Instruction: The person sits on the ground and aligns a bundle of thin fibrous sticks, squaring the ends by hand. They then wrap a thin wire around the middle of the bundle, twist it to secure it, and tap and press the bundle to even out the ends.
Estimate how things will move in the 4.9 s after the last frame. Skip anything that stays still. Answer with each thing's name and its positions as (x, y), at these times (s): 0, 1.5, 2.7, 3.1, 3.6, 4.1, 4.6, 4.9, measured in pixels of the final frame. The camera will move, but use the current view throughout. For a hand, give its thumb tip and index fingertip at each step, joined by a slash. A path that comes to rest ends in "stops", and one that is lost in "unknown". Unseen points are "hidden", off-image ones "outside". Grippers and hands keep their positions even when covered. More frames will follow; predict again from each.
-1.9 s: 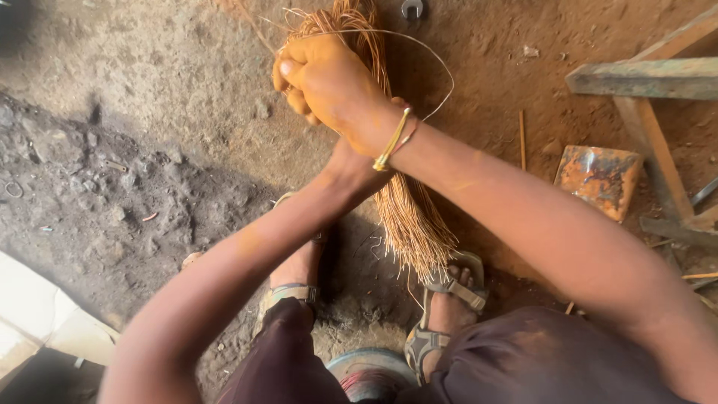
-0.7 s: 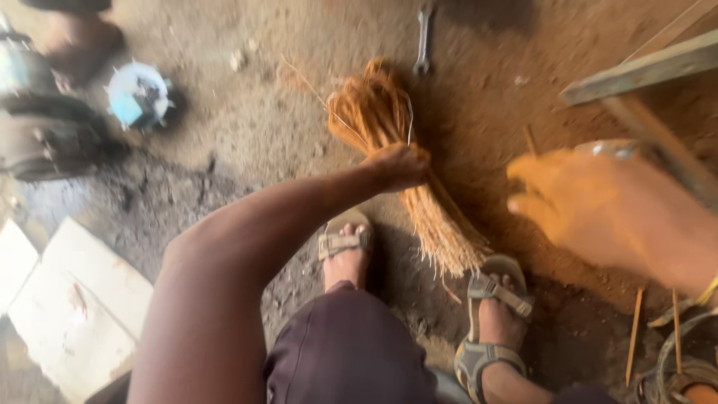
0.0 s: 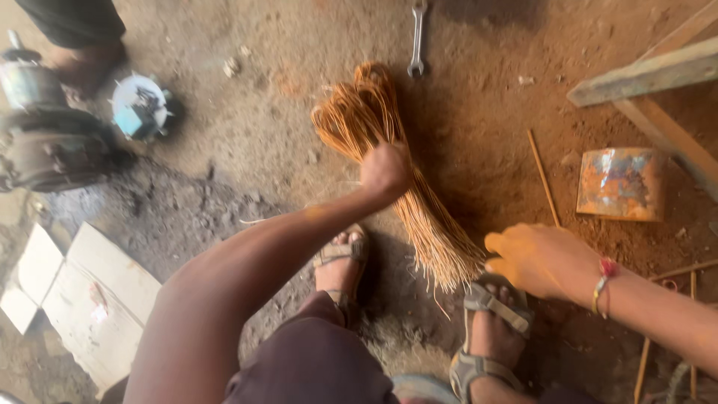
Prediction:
bundle of thin copper-colored strands: (395, 180) (407, 166) (411, 176) (413, 177) (411, 181) (407, 180) (387, 160) (430, 141)
thin tie wire: hidden (414, 175) (415, 167) (416, 172) (411, 176) (408, 173) (394, 135) (399, 117)
left hand: (397, 162)/(393, 173) (406, 156)/(409, 155) (402, 166)/(402, 166) (404, 175)/(405, 176) (395, 185)/(395, 191) (393, 182)/(404, 190) (364, 151)/(374, 161) (383, 124)/(390, 133)
right hand: (491, 266)/(501, 254) (417, 160)/(406, 166) (413, 160)/(432, 161) (419, 160)/(443, 168) (420, 160)/(436, 167) (416, 157)/(424, 164) (419, 139)/(412, 148) (442, 137)/(434, 142)

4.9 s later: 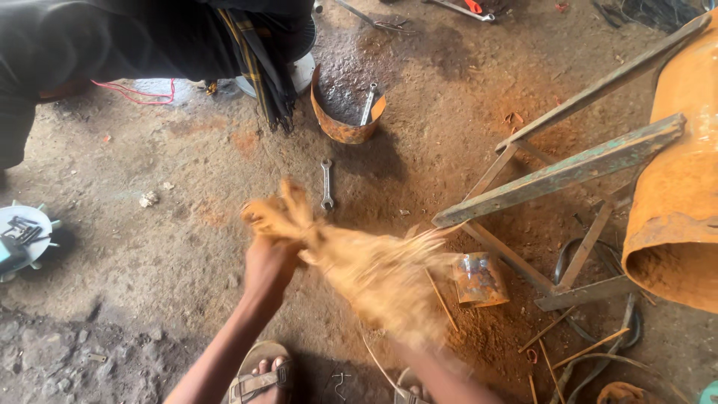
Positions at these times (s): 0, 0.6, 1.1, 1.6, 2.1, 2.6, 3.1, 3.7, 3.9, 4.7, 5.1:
bundle of thin copper-colored strands: (342, 256) (381, 251) (385, 249) (380, 250) (380, 252) (379, 266) (395, 261) (385, 250) (379, 250) stops
thin tie wire: (314, 238) (385, 252) (391, 255) (386, 248) (391, 240) (391, 263) (401, 264) (368, 226) (357, 213) (385, 241) (374, 255)
left hand: (301, 244)/(307, 252) (360, 250)/(365, 252) (367, 281)/(369, 296) (365, 258)/(383, 253) (388, 285)/(381, 273) (411, 313)/(412, 308) (439, 288)/(444, 274) (439, 262)/(439, 251) (419, 250)/(416, 240) (378, 234)/(364, 246) (367, 224)/(367, 238)
right hand: (351, 252)/(345, 257) (369, 290)/(364, 296) (410, 229)/(419, 249) (390, 217)/(403, 222) (397, 217)/(399, 208) (376, 223)/(375, 209) (397, 201)/(401, 197) (365, 224)/(371, 220) (353, 220)/(356, 217) (388, 239)/(395, 238) (380, 268)/(382, 271)

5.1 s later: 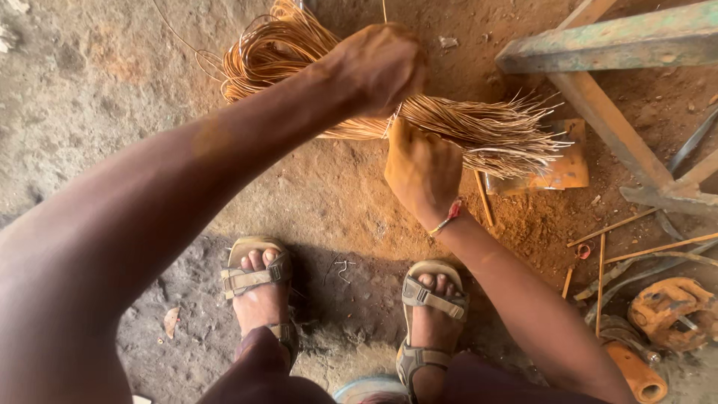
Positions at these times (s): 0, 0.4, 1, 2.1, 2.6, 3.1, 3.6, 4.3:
thin tie wire: (395, 114) (400, 113) (391, 94) (393, 112) (402, 115) (409, 129) (413, 128) (415, 121)
left hand: (388, 64)/(386, 89) (393, 57)/(387, 79) (414, 129)/(399, 126) (378, 129)/(385, 137) (381, 188)/(386, 170) (371, 126)/(413, 76) (384, 130)/(399, 96) (374, 134)/(422, 87)
right hand: (402, 132)/(404, 138) (400, 138)/(404, 145) (364, 56)/(388, 60) (400, 139)/(386, 156) (407, 123)/(391, 129) (419, 190)/(410, 204) (419, 63)/(430, 62) (470, 121)/(486, 120)

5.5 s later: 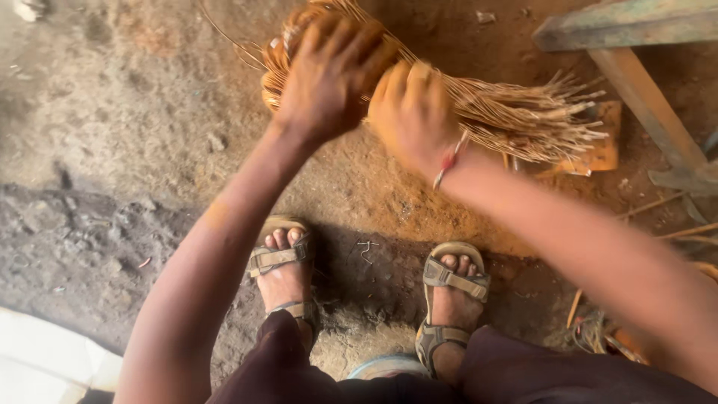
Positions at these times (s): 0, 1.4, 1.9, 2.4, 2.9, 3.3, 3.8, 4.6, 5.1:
thin tie wire: hidden (435, 107) (433, 103) (432, 110) (428, 93) (430, 96) stops
left hand: (373, 82)/(392, 36) (363, 89)/(393, 47) (371, 92)/(386, 47) (365, 92)/(390, 48) (365, 89)/(379, 47) (370, 95)/(382, 48) (370, 96)/(384, 49) (362, 89)/(388, 49) (357, 94)/(384, 48)
right hand: (404, 87)/(415, 85) (463, 65)/(469, 72) (433, 129)/(438, 141) (447, 71)/(456, 69) (406, 109)/(414, 111) (426, 128)/(423, 106) (427, 116)/(432, 118) (453, 91)/(469, 81) (441, 80)/(437, 76)

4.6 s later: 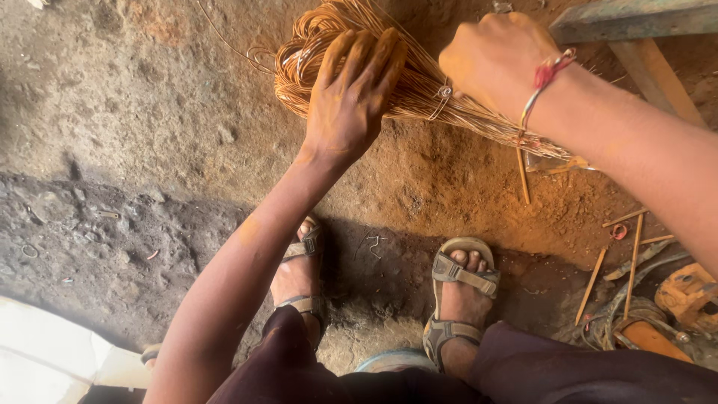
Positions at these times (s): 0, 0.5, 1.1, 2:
bundle of thin copper-colored strands: (438, 99) (437, 98) (439, 92) (543, 121)
thin tie wire: (443, 97) (443, 94) (443, 90) (554, 121)
left hand: (371, 82)/(399, 41) (366, 87)/(395, 39) (375, 102)/(406, 33) (270, 205)/(187, 183)
right hand: (464, 85)/(481, 74) (453, 73)/(448, 69) (439, 131)/(445, 88) (527, 167)/(584, 118)

